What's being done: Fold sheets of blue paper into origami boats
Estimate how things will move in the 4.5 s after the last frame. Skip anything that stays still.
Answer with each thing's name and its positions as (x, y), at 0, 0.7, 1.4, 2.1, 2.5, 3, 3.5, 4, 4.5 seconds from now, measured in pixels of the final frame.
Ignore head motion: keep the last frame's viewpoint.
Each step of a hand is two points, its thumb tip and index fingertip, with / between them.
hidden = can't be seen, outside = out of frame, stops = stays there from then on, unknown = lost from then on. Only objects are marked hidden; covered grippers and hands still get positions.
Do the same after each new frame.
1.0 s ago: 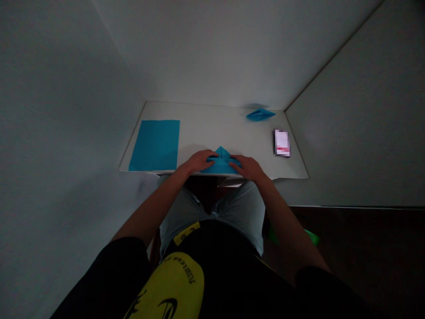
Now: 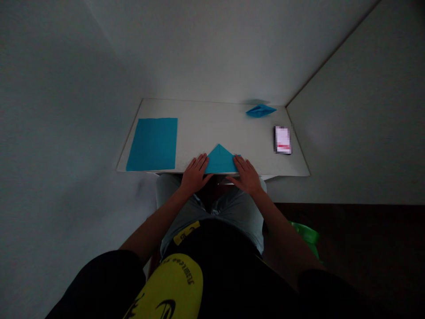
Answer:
left hand: (211, 173)/(210, 158) (200, 150)/(193, 156) (200, 162)/(196, 150) (198, 173)/(201, 165) (199, 169)/(201, 168) (204, 163)/(203, 162) (208, 162)/(206, 150) (202, 156)/(203, 156) (202, 164)/(200, 154)
right hand: (228, 175)/(232, 158) (234, 150)/(235, 153) (233, 155)/(229, 145) (231, 159)/(225, 156) (230, 159)/(225, 157) (229, 164)/(226, 158) (232, 174)/(227, 167) (230, 164)/(230, 159) (231, 162)/(232, 156)

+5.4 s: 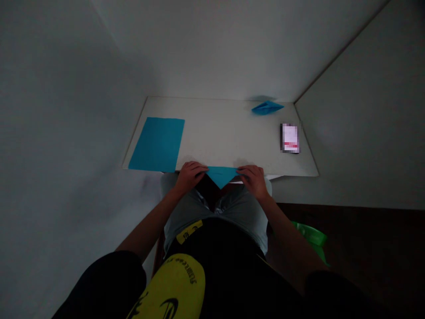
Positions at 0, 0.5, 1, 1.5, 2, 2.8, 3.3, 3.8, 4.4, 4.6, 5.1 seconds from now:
blue origami paper: (221, 175) (222, 153) (223, 154) (228, 153) (219, 155) (221, 161) (221, 165) (223, 153) (221, 158) (224, 157) (223, 150)
left hand: (204, 171)/(208, 170) (208, 159)/(207, 158) (207, 161)/(209, 158) (213, 158)/(219, 148) (210, 151)/(213, 144) (213, 157)/(214, 149) (212, 176)/(217, 162) (213, 148)/(214, 147) (217, 163)/(217, 160) (222, 160)/(217, 157) (220, 154)/(217, 151)
right hand: (239, 174)/(236, 171) (236, 158)/(235, 158) (235, 164)/(234, 158) (232, 154)/(241, 141) (224, 159)/(224, 147) (232, 158)/(231, 153) (228, 175)/(225, 163) (234, 152)/(233, 151) (225, 165)/(221, 160) (228, 162)/(226, 156) (226, 159)/(226, 160)

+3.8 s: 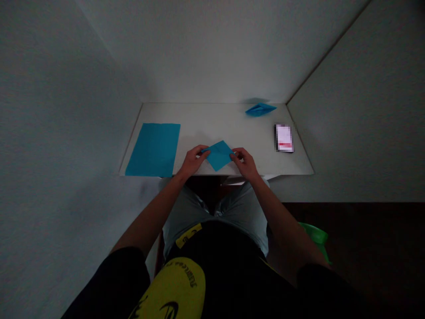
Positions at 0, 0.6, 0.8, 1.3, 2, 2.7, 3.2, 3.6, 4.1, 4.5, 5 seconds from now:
left hand: (209, 151)/(210, 150) (213, 166)/(214, 163) (218, 163)/(214, 160) (216, 156)/(213, 154) (218, 160)/(218, 147) (217, 163)/(220, 147) (212, 157)/(215, 151) (217, 158)/(213, 147) (210, 148)/(210, 152) (196, 141)/(198, 147) (212, 151)/(209, 150)
right hand: (230, 154)/(229, 153) (222, 167)/(218, 162) (224, 164)/(222, 158) (222, 161)/(223, 163) (221, 156)/(220, 152) (219, 155)/(221, 148) (226, 155)/(220, 151) (221, 155)/(221, 148) (222, 150)/(222, 155) (232, 147)/(233, 151) (222, 155)/(229, 149)

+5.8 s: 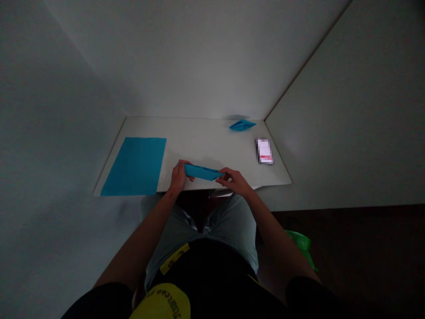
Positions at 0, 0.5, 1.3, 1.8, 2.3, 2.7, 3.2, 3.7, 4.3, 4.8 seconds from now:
blue origami paper: (203, 173) (247, 142) (248, 131) stops
blue origami paper: (136, 166) (136, 166) (136, 166) (146, 163) (200, 170) (206, 164) (206, 163) stops
left hand: (181, 158)/(191, 165) (185, 159)/(192, 161) (190, 162)/(191, 164) (169, 181)/(158, 170) (211, 183)/(204, 174) (184, 169)/(188, 165) (193, 169)/(188, 157) stops
right hand: (215, 180)/(216, 176) (245, 157)/(241, 154) (219, 159)/(218, 151) (207, 172)/(207, 164) (216, 191)/(206, 177) (220, 171)/(220, 174) (199, 174)/(196, 162) (215, 163)/(220, 153) (200, 161)/(202, 151) (204, 160)/(208, 148)

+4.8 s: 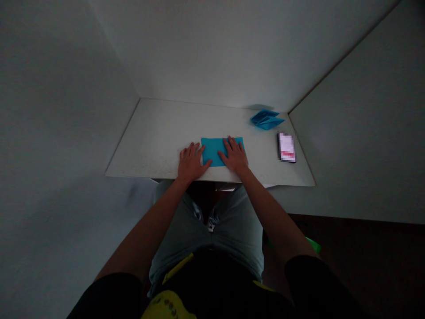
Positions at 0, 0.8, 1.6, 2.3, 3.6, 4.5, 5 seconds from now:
left hand: (209, 159)/(204, 146) (210, 151)/(201, 138) (210, 152)/(202, 139) (208, 153)/(207, 143) (211, 154)/(209, 142) (203, 150)/(202, 138) (203, 152)/(204, 145)
right hand: (219, 151)/(224, 139) (218, 150)/(223, 138) (219, 149)/(224, 139) (219, 150)/(224, 140) (218, 155)/(224, 143) (235, 158)/(242, 149) (230, 167)/(229, 158)

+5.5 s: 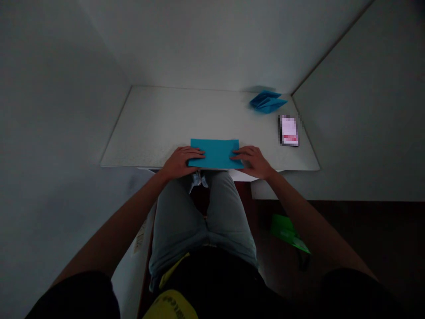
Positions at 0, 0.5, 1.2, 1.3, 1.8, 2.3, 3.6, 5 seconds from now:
left hand: (200, 168)/(205, 159) (197, 159)/(202, 154) (204, 142)/(199, 142) (203, 145)/(201, 141) (216, 164)/(220, 151) (216, 165)/(219, 150) (212, 158)/(216, 147) (209, 151)/(209, 152)
right hand: (234, 169)/(230, 159) (237, 159)/(231, 158) (241, 148)/(242, 144) (238, 150)/(240, 142) (233, 160)/(229, 156) (219, 159)/(217, 145) (236, 152)/(237, 143) (235, 159)/(234, 156)

